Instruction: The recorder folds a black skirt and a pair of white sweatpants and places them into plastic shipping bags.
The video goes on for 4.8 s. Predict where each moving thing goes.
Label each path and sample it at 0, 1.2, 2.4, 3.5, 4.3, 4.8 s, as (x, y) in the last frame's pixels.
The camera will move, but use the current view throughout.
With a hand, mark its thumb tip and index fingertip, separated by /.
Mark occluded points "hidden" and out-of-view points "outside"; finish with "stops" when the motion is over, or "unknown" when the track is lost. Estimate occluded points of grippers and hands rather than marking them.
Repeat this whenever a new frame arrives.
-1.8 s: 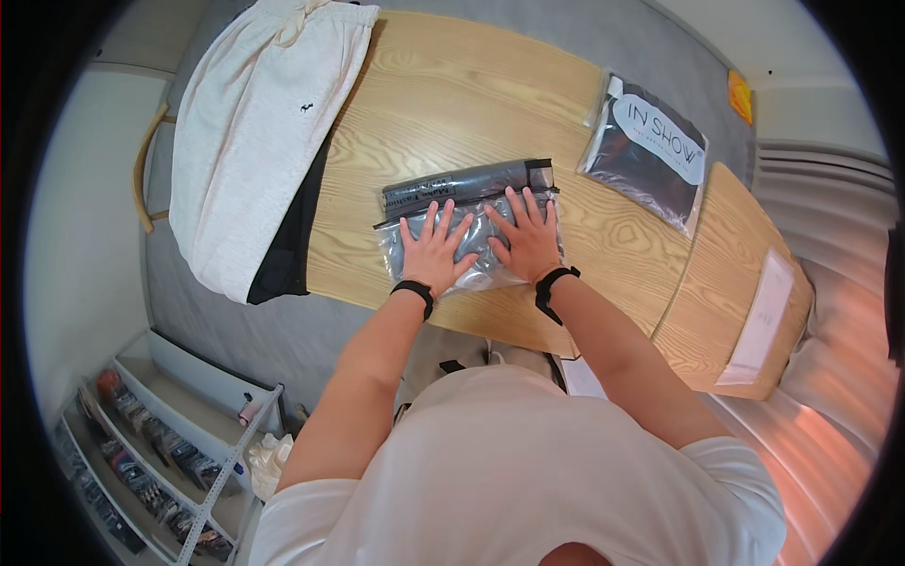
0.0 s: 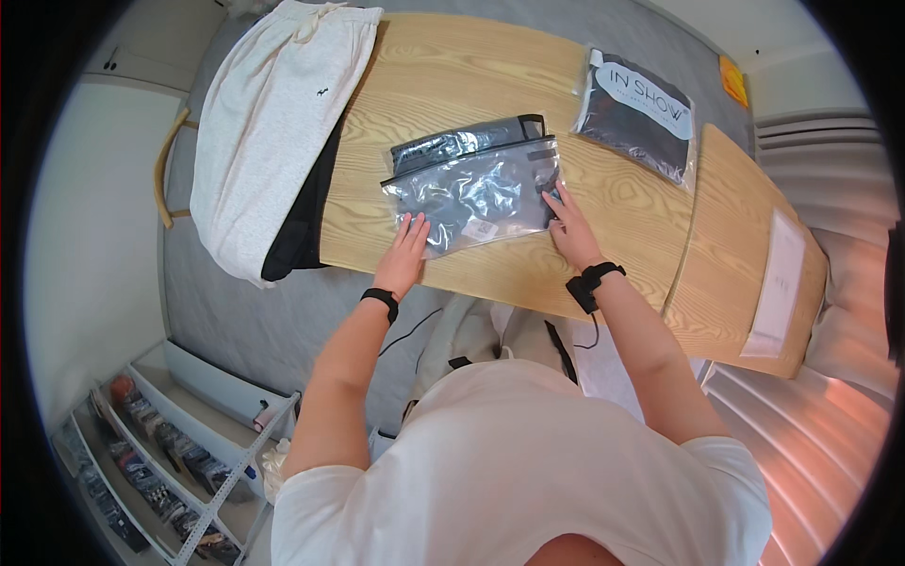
black skirt in clear plastic bag: (474, 187) (488, 210) (489, 210) (491, 210) (501, 212) (658, 122)
left hand: (417, 254)/(426, 225) (419, 225)/(401, 234) (483, 248)/(483, 209) (469, 229)/(471, 182) (436, 238)/(421, 232) (589, 103)/(569, 92)
right hand: (556, 224)/(545, 197) (561, 212)/(569, 212) (508, 232)/(503, 202) (511, 212)/(507, 177) (568, 224)/(581, 225) (699, 161)/(704, 167)

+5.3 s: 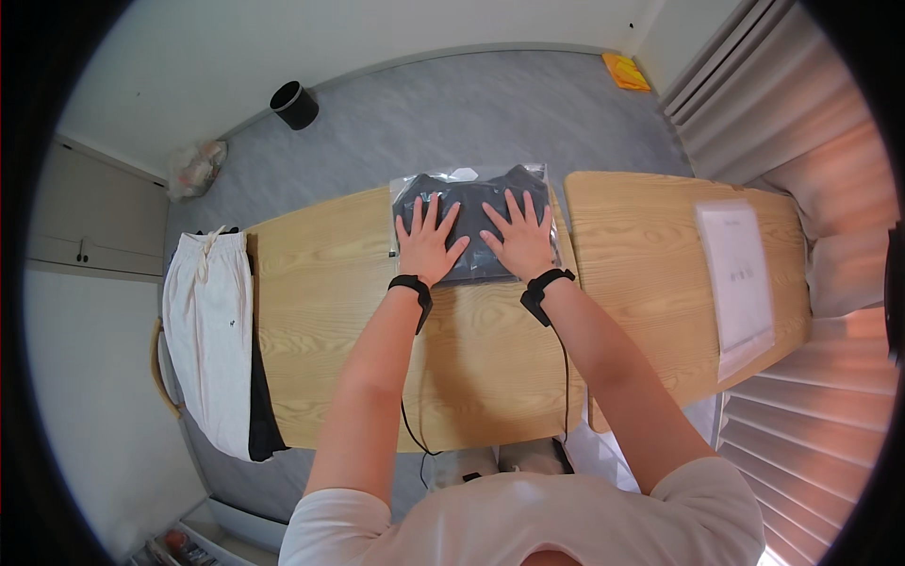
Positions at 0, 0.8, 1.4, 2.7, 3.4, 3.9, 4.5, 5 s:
white sweatpants: (209, 340) (209, 340) (209, 340) (180, 394) (288, 413) (303, 433) (425, 537) (573, 558)
right hand: (488, 233)/(490, 205) (484, 240)/(487, 214) (488, 234)/(490, 207) (407, 386)/(412, 381) (365, 392)/(364, 396) (371, 422)/(370, 419) (494, 492)/(483, 464) (681, 562)/(693, 526)

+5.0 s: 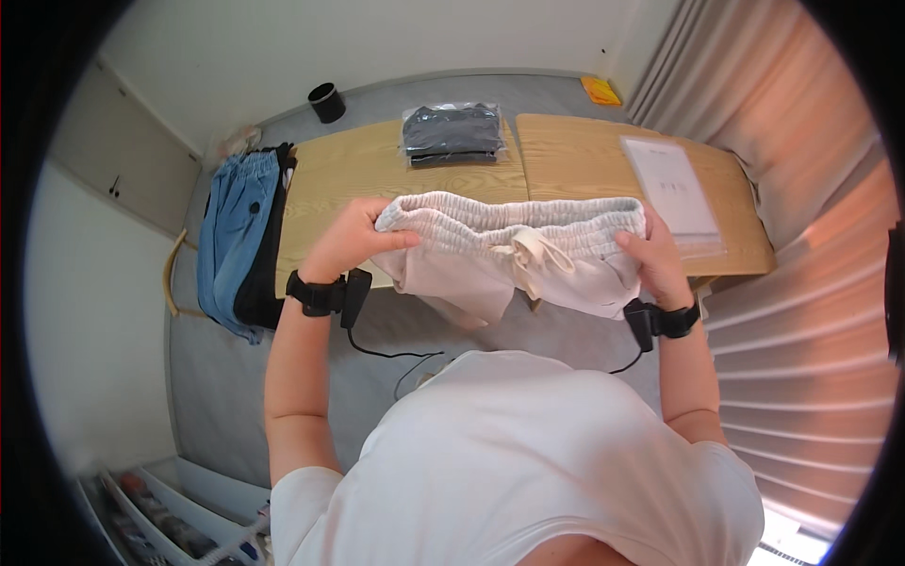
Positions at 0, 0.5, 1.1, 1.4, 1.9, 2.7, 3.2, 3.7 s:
white sweatpants: (509, 266) (525, 252) (531, 246) (535, 240) (499, 292) (481, 212) (497, 242) (492, 254)
left hand: (409, 242)/(407, 226) (477, 171)/(473, 170) (543, 210)/(527, 211) (467, 181)/(466, 176) (437, 160)/(500, 125) (362, 107)/(361, 100) (510, 171)/(495, 152) (480, 223)/(512, 175)
right hand: (616, 234)/(608, 202) (627, 206)/(616, 202) (560, 204)/(555, 199) (635, 199)/(629, 190) (685, 194)/(626, 175) (631, 139)/(613, 128) (529, 173)/(525, 169) (517, 200)/(539, 171)

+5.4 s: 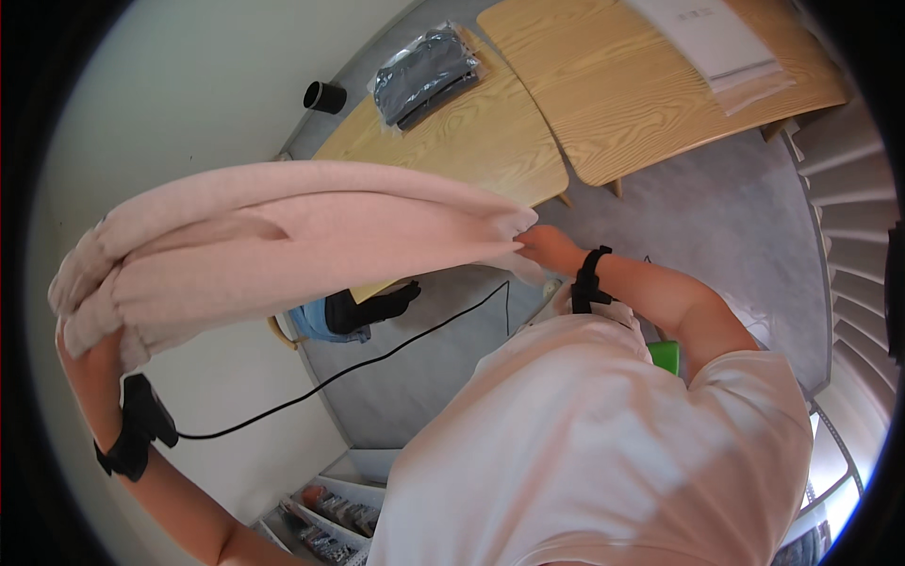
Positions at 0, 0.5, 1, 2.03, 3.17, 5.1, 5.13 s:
white sweatpants: (297, 241) (288, 344) (318, 337) (452, 194) (486, 174) (492, 166) (492, 166)
right hand: (520, 257)/(515, 252) (530, 251)/(520, 242) (557, 240)/(564, 232) (650, 78)/(660, 69) (626, 82)/(638, 89) (518, 212)/(499, 198) (516, 215)/(496, 203)

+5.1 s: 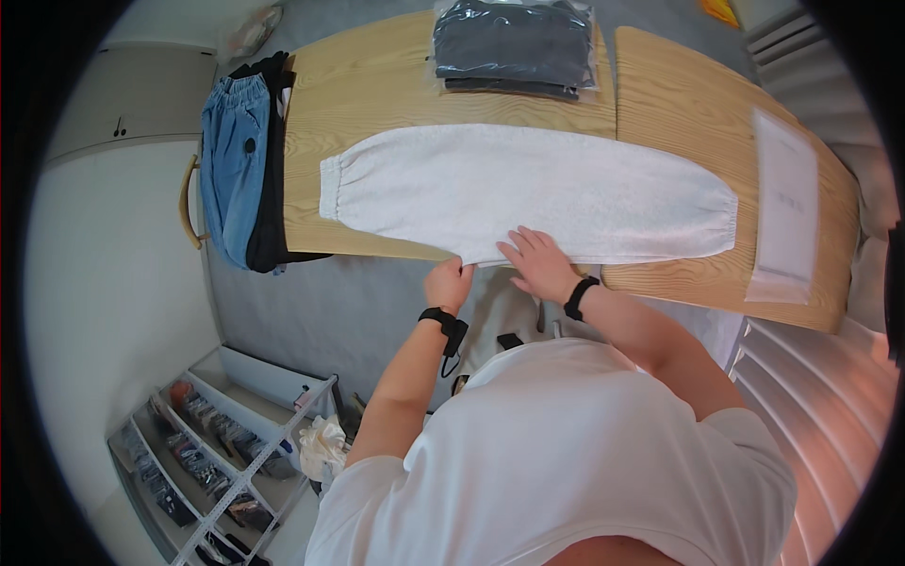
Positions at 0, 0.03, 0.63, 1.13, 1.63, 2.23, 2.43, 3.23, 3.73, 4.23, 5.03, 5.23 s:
white sweatpants: (523, 194) (523, 194) (512, 193) (514, 188) (512, 187) (518, 183) (530, 188) (552, 191) (558, 191) (490, 182) (468, 184) (469, 183)
left hand: (470, 263)/(460, 270) (471, 264)/(461, 271) (467, 242)/(471, 232) (472, 208)/(464, 219) (436, 217)/(432, 217) (496, 233)/(496, 205) (499, 237)/(499, 206) (498, 241)/(500, 205) (491, 241)/(493, 204) (495, 243)/(494, 212) (503, 251)/(496, 226) (504, 254)/(495, 234)
right hand: (525, 265)/(513, 240) (519, 265)/(507, 242) (539, 254)/(533, 240) (540, 215)/(547, 218) (544, 209)/(549, 211) (546, 208)/(553, 206) (589, 221)/(596, 219) (724, 235)/(734, 240) (735, 224)/(725, 217) (538, 215)/(551, 174) (506, 221)/(493, 186) (501, 221)/(489, 185)

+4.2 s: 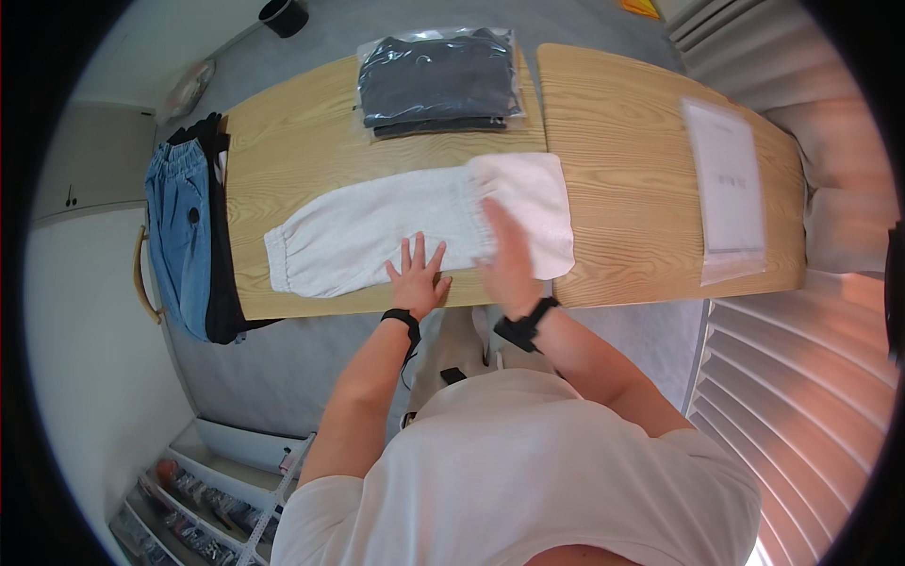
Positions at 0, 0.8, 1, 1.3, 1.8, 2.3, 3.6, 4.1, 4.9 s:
white sweatpants: (431, 224) (410, 227) (410, 226) (402, 228) (403, 230) (398, 227) (479, 214) (471, 219) hidden
left hand: (445, 281)/(439, 251) (455, 288)/(443, 264) (455, 291)/(443, 272) (441, 290)/(436, 271) (292, 260)/(286, 264) (286, 259)/(288, 238) (462, 266)/(463, 222) (444, 267)/(443, 222) unknown
right hand: (483, 250)/(489, 208) (452, 258)/(435, 226) (448, 259)/(431, 226) (436, 261)/(420, 229) (425, 270)/(418, 237) (430, 265)/(420, 236) (499, 228)/(501, 197) (690, 216)/(708, 210) (716, 220)/(713, 220)

